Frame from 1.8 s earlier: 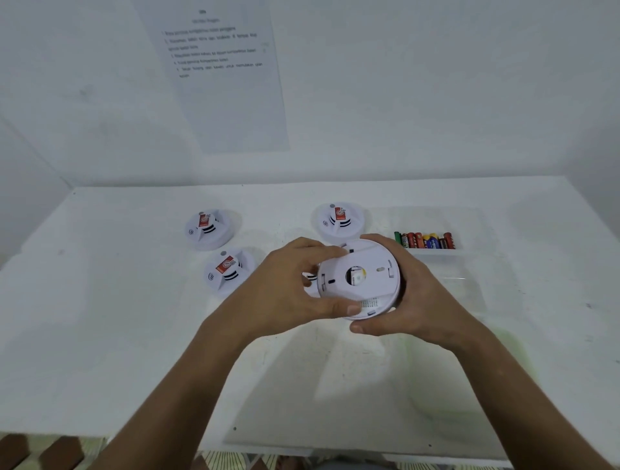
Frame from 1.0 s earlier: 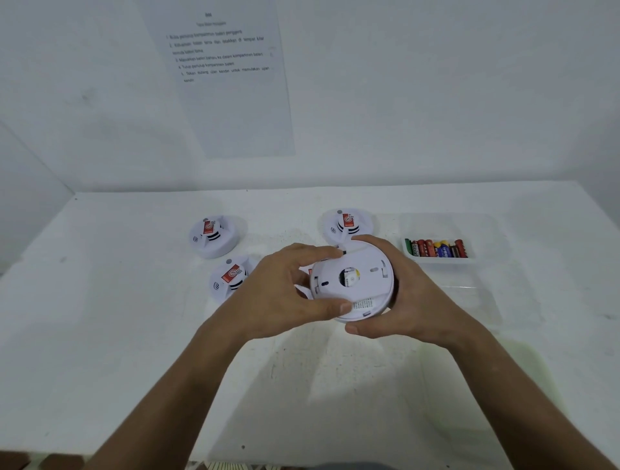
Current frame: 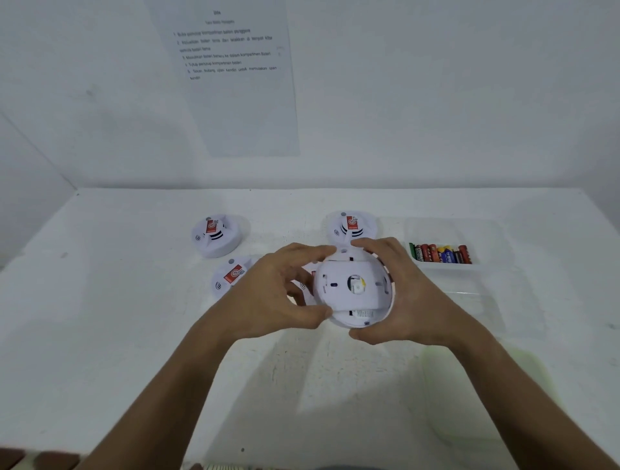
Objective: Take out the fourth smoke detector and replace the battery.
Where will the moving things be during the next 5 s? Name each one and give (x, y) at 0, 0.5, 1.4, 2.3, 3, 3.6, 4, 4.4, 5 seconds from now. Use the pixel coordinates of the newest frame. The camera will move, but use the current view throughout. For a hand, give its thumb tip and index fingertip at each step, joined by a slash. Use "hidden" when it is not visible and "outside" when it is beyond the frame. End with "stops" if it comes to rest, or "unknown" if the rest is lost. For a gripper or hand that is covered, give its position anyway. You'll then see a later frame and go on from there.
white round smoke detector: (354, 287) (349, 282) (322, 291) (271, 292) (268, 281) (266, 273) (265, 273) (265, 271) (272, 264)
left hand: (332, 313)/(339, 248) (335, 333)/(333, 247) (312, 332)/(315, 254) (244, 334)/(254, 253) (246, 313)/(247, 243) (244, 301)/(244, 236) (245, 299)/(242, 235) (242, 295)/(243, 231) (249, 291)/(255, 233)
right hand: (351, 335)/(349, 245) (344, 332)/(343, 247) (325, 334)/(324, 252) (265, 335)/(272, 257) (265, 319)/(276, 246) (260, 308)/(273, 239) (261, 307)/(273, 242) (259, 304)/(274, 239) (264, 296)/(275, 233)

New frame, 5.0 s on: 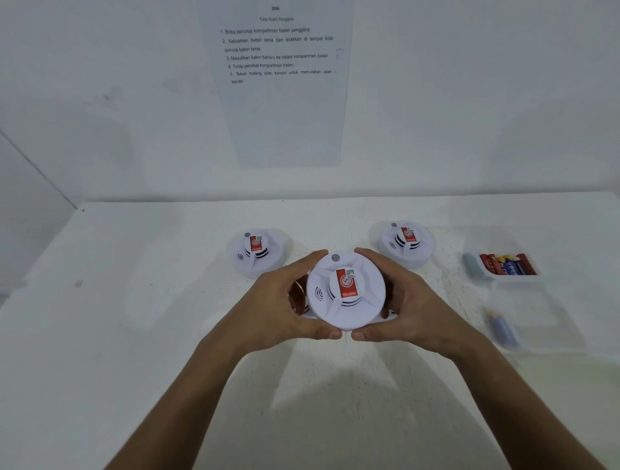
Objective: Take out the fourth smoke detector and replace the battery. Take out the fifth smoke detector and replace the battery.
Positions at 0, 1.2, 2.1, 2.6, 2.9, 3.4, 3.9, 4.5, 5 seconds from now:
white round smoke detector: (346, 290) (335, 244) (324, 245) stops
white round smoke detector: (406, 243) (406, 243) (406, 244) (442, 236) (537, 246) (579, 282) (576, 312) (584, 312) (580, 328)
white plastic mounting plate: hidden hidden hidden hidden (568, 243) outside outside outside outside
left hand: (343, 328)/(345, 260) (331, 269)/(318, 245) (405, 266)/(389, 244) (446, 260)/(428, 198) (532, 273)/(513, 217) (576, 311)/(567, 250) (598, 345)/(557, 290) (604, 351)/(565, 293) (607, 372)/(543, 315)
right hand: (351, 330)/(350, 256) (338, 270)/(343, 240) (420, 265)/(422, 236) (445, 273)/(436, 200) (537, 301)/(525, 210) (593, 347)/(563, 239) (580, 358)/(560, 277) (589, 362)/(574, 280) (581, 376)/(569, 297)

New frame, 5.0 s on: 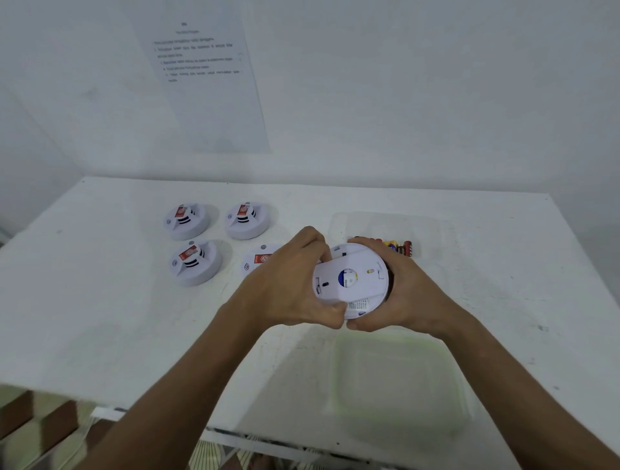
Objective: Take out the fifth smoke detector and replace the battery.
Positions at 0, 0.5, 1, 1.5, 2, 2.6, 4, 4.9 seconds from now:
white round smoke detector: (352, 280) (348, 282) (392, 273) (383, 279) (426, 289) (461, 265) (465, 254) (457, 250)
white plastic mounting plate: (349, 278) (346, 279) (300, 315) (305, 330) stops
dark blue and red AA battery: hidden hidden (369, 273) (358, 279) (402, 287) (439, 259) hidden hidden
blue and yellow AA battery: hidden hidden (381, 273) (369, 279) (412, 287) (448, 261) (457, 246) (447, 238)
left hand: (342, 310)/(327, 267) (340, 313)/(326, 268) (304, 345)/(283, 315) (353, 289)/(352, 256) (406, 299)/(406, 270) (445, 280)/(437, 250) (456, 265)/(458, 229) (454, 229)/(443, 224)
right hand: (350, 321)/(340, 252) (350, 325)/(338, 253) (396, 322)/(383, 247) (383, 327)/(371, 247) (428, 336)/(413, 258) (450, 303)/(456, 233) (456, 291)/(461, 224) (435, 279)/(448, 224)

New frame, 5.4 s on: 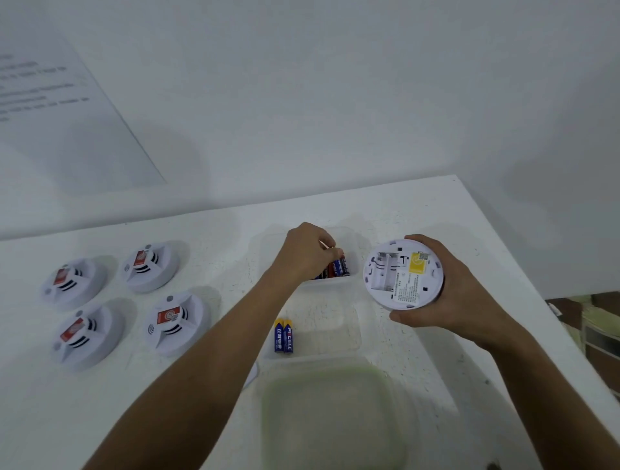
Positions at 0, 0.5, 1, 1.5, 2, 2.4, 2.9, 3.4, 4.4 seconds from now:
white round smoke detector: (403, 274) (388, 287) (368, 315) (349, 320) (333, 333) (329, 335) (336, 326) (351, 331) (325, 325)
blue and yellow AA battery: (288, 336) (288, 336) (287, 337) (272, 310) (311, 337) (309, 340) (321, 329) (336, 334) (307, 328)
blue and yellow AA battery: (279, 335) (279, 335) (279, 335) (279, 335) (279, 335) (279, 335) (279, 335) (280, 337) (294, 330)
left hand: (342, 247)/(333, 243) (283, 301)/(276, 294) (298, 338)/(290, 315) (278, 297)/(270, 293) (316, 324)/(312, 294) (314, 387)/(308, 304) (280, 336)/(277, 300) (283, 335)/(282, 304) (292, 338)/(290, 324)
right hand: (394, 321)/(396, 248) (382, 339)/(380, 255) (369, 373)/(357, 281) (350, 378)/(337, 282) (335, 390)/(316, 294) (332, 390)/(313, 298) (341, 385)/(322, 289) (355, 391)/(335, 297) (323, 381)/(310, 291)

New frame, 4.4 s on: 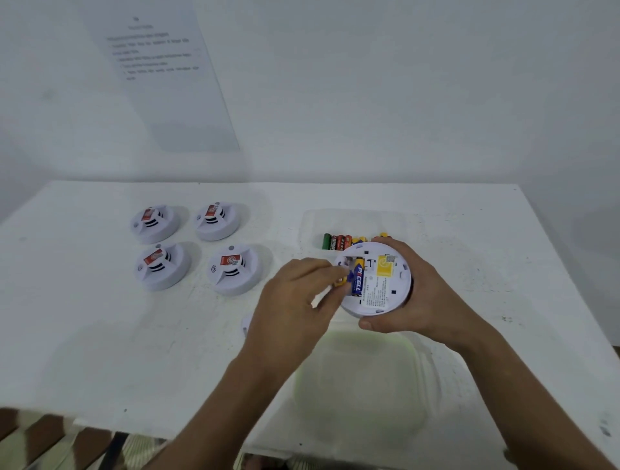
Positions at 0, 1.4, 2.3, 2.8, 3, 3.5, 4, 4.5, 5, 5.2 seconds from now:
white round smoke detector: (373, 279) (335, 296) (264, 288) (246, 287) (248, 288) (242, 285) (236, 276) stops
white plastic mounting plate: (248, 325) (264, 325) (239, 282) (215, 282) (222, 281) hidden hidden hidden hidden hidden
blue and yellow AA battery: (358, 276) (319, 298) hidden hidden hidden hidden hidden hidden hidden hidden
blue and yellow AA battery: (345, 278) (311, 296) hidden hidden hidden hidden hidden hidden hidden hidden
left hand: (344, 282)/(344, 270) (276, 343)/(258, 320) (256, 315)/(258, 267) (233, 313)/(247, 263) (223, 316)/(245, 262) (211, 296)/(228, 235) (218, 315)/(227, 240) (219, 316)/(234, 245) stops
right hand: (364, 325)/(365, 248) (335, 348)/(323, 266) (262, 339)/(261, 255) (239, 333)/(242, 253) (239, 335)/(241, 254) (247, 331)/(246, 245) (233, 322)/(248, 243) stops

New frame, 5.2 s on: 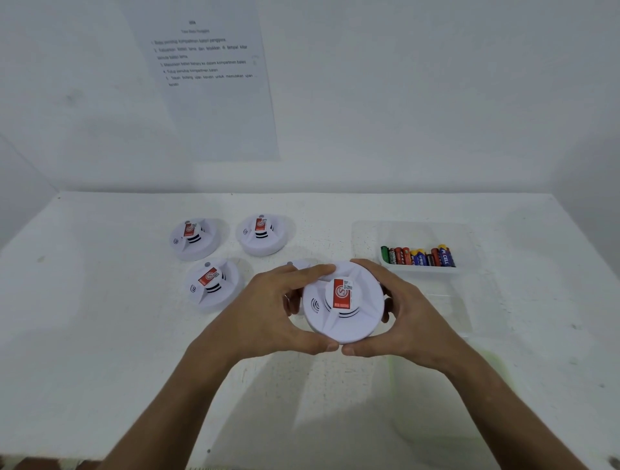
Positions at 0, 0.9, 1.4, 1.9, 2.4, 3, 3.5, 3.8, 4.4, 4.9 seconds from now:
white round smoke detector: (343, 301) (353, 298) (353, 297) (353, 294) (352, 294) (349, 291) (342, 277) (331, 238) (326, 228) (328, 233)
left hand: (337, 344)/(337, 267) (349, 339)/(344, 259) (350, 335)/(349, 260) (348, 332)/(344, 255) (348, 330)/(344, 257) (346, 329)/(342, 256) (337, 312)/(335, 248) (330, 269)/(327, 215) (323, 254)/(316, 227) (329, 232)/(320, 217)
right hand: (341, 347)/(346, 266) (352, 345)/(356, 263) (353, 341)/(356, 260) (352, 337)/(358, 259) (350, 337)/(356, 261) (348, 334)/(354, 259) (341, 320)/(348, 245) (332, 273)/(344, 215) (329, 254)/(337, 232) (340, 243)/(346, 221)

